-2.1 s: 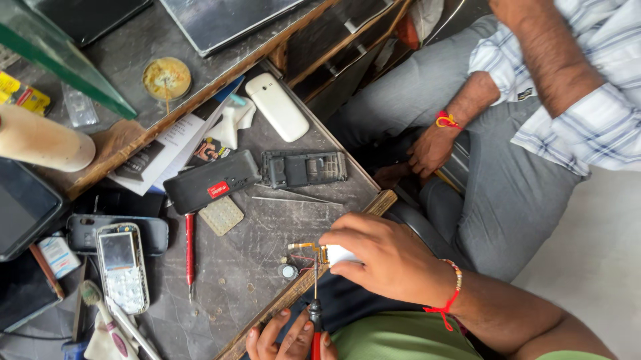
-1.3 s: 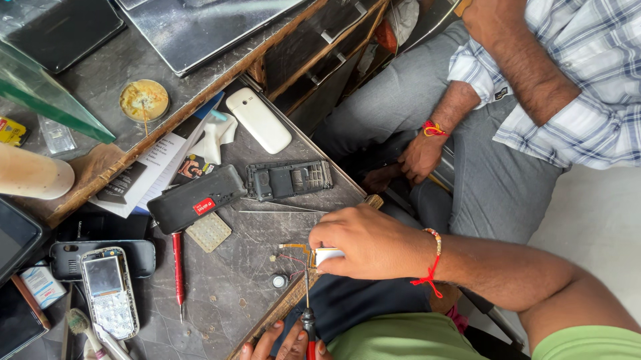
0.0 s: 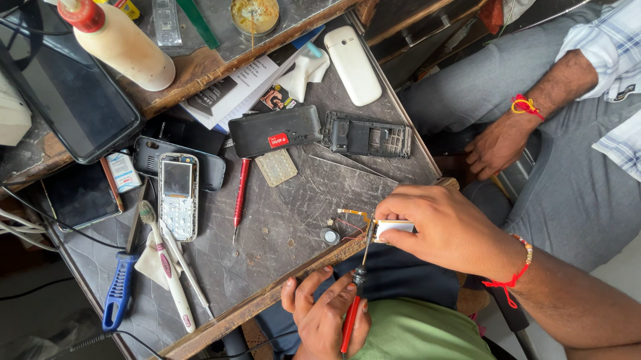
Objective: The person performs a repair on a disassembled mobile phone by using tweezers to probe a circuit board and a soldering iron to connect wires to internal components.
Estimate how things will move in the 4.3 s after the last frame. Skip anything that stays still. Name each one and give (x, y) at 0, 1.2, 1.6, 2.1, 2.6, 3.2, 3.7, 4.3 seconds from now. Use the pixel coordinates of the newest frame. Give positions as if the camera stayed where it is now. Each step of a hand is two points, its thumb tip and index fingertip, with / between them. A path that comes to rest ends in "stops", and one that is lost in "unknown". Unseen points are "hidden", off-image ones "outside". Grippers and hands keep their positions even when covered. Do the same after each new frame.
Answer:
right hand: (384, 234)/(385, 219) (387, 239)/(387, 221) (386, 243)/(381, 216) (384, 254)/(379, 219) stops

